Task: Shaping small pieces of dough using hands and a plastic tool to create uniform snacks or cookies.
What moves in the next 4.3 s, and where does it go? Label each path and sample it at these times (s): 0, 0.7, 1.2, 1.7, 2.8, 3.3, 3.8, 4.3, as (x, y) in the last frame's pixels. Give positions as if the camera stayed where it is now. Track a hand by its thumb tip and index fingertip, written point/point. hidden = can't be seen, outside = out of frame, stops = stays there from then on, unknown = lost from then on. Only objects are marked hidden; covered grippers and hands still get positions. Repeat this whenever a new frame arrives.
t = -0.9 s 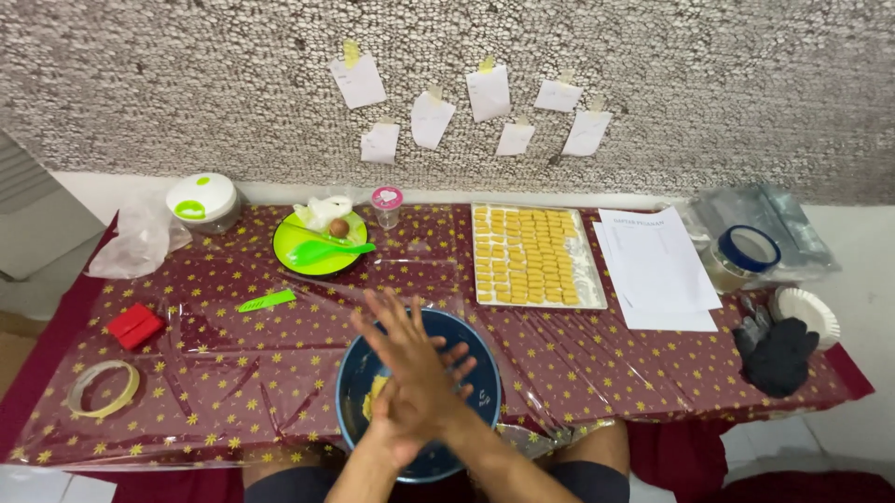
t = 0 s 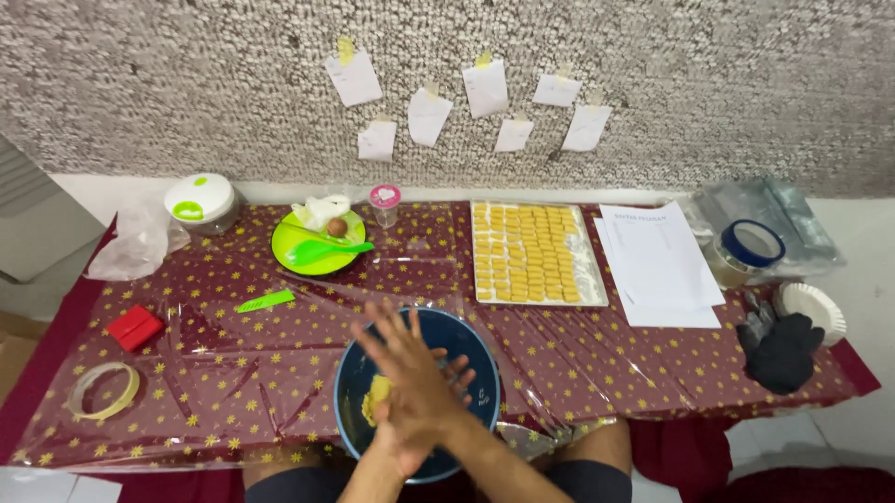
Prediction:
pink ridged plastic mold: hidden (390, 333) (390, 333) (390, 333) (422, 354) (426, 351) (424, 358) (428, 358)
small piece of yellow dough: hidden hidden hidden (398, 393) hidden (418, 365) stops
left hand: (383, 351)/(422, 338) (389, 346)/(426, 336) (410, 359)/(438, 333) (398, 350)/(420, 334) (404, 363)/(420, 372) (413, 376)/(426, 363) (408, 367)/(421, 377) (422, 372)/(434, 372)
right hand: (377, 427)/(345, 340) (364, 458)/(324, 380) (384, 418)/(348, 332) (420, 340)/(360, 319) (419, 376)/(409, 362) (417, 372)/(426, 322) (417, 379)/(420, 330) (426, 364)/(424, 335)

